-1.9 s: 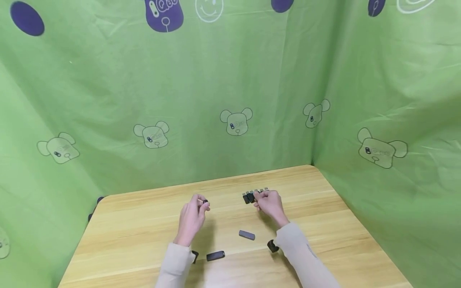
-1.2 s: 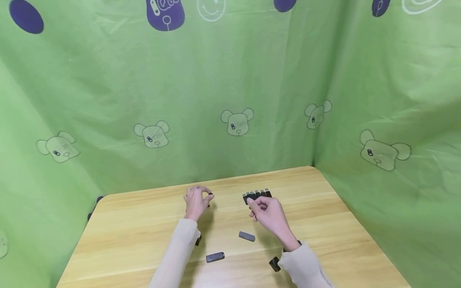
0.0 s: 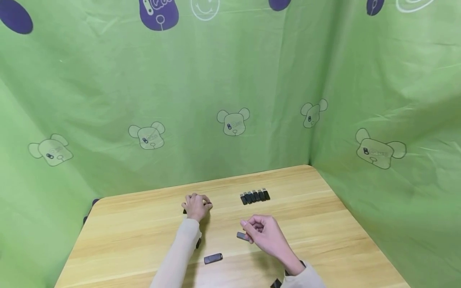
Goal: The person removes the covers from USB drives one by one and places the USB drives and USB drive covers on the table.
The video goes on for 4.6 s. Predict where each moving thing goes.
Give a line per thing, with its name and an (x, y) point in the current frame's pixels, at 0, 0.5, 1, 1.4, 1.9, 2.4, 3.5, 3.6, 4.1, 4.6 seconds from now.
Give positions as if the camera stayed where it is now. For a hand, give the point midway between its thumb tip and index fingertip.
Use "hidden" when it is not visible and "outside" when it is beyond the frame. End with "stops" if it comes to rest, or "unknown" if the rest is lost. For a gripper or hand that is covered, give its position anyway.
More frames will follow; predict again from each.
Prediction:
left hand: (222, 202) (205, 207) (204, 208) (220, 207) (224, 207) (224, 208) (209, 211) (209, 212) (208, 211) (195, 210)
right hand: (252, 226) (252, 227) (250, 228) (251, 228) (251, 228) (249, 230) (246, 232) (245, 233) (244, 236) (234, 248)

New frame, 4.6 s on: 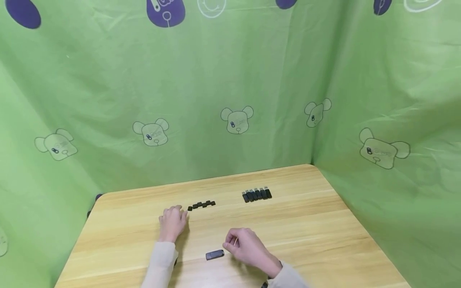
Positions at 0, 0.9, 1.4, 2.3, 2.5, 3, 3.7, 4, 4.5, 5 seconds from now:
black USB drive: (217, 254) (217, 254) (217, 255) (225, 235) (227, 223) (227, 214) (221, 221) (221, 221) (220, 223) (220, 225)
black USB cover: (208, 256) (208, 256) (209, 254) (218, 230) (219, 216) (218, 207) (212, 214) (214, 215) stops
left hand: (198, 207) (204, 212) (200, 216) (201, 224) (205, 217) (222, 208) (228, 213) (229, 216) stops
right hand: (236, 245) (232, 254) (232, 256) (238, 239) (240, 228) (240, 220) (236, 226) (232, 224) (231, 230) (233, 231)

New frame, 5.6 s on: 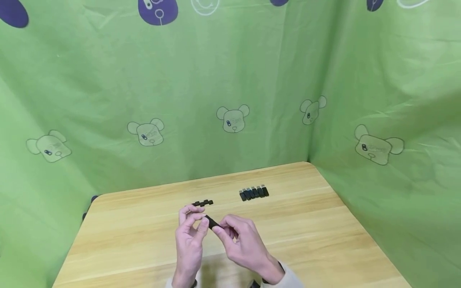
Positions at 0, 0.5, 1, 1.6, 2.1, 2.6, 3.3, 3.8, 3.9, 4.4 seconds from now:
black USB drive: (214, 225) (246, 216) (251, 187) (240, 179) (237, 186) (236, 195) stops
black USB cover: (207, 218) (158, 201) (172, 210) (172, 215) (175, 217) (177, 219) (181, 220) stops
left hand: (220, 218) (170, 201) (187, 210) (189, 214) (190, 215) (192, 217) (196, 217) stops
right hand: (227, 232) (256, 222) (262, 191) (253, 184) (250, 191) (249, 201) stops

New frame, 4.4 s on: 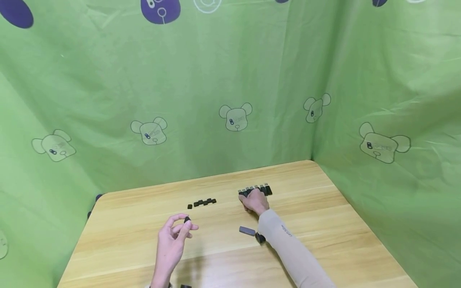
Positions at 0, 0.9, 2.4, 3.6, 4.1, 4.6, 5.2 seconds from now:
black USB cover: (187, 219) (203, 196) (219, 197) (217, 200) stops
left hand: (202, 217) (216, 195) (233, 198) (226, 201) (233, 198) (232, 203) (227, 196)
right hand: (254, 201) (262, 190) (268, 220) (271, 225) (270, 225) (263, 232) (260, 232)

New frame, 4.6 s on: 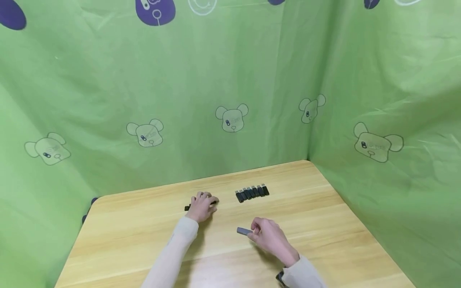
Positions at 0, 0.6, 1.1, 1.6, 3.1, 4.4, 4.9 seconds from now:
gray USB drive: (246, 232) (246, 232) (246, 232) (244, 217) (231, 216) (242, 211) (246, 186)
gray USB cover: (239, 230) (239, 230) (239, 228) (238, 214) (223, 211) hidden (185, 206)
left hand: (229, 204) (224, 197) (204, 201) (205, 209) (239, 211) unknown
right hand: (260, 233) (258, 233) (258, 232) (257, 220) (242, 218) (254, 218) (257, 191)

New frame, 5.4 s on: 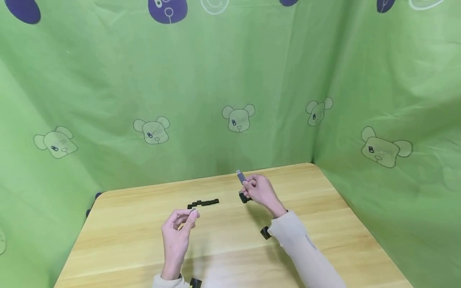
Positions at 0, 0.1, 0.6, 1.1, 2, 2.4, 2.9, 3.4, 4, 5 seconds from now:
gray USB drive: (242, 178) (241, 178) (238, 190) (238, 200) stops
gray USB cover: (194, 210) (195, 211) (194, 211) (196, 210) (201, 212) (206, 213) (209, 202) (218, 190) (224, 196) (222, 200)
left hand: (207, 210) (207, 210) (208, 209) (209, 209) (216, 212) (220, 212) (222, 201) (232, 191) (237, 194) (234, 199)
right hand: (255, 182) (253, 182) (249, 195) (249, 205) (250, 205) (250, 204) (251, 202) (256, 195) (260, 203) (265, 218)

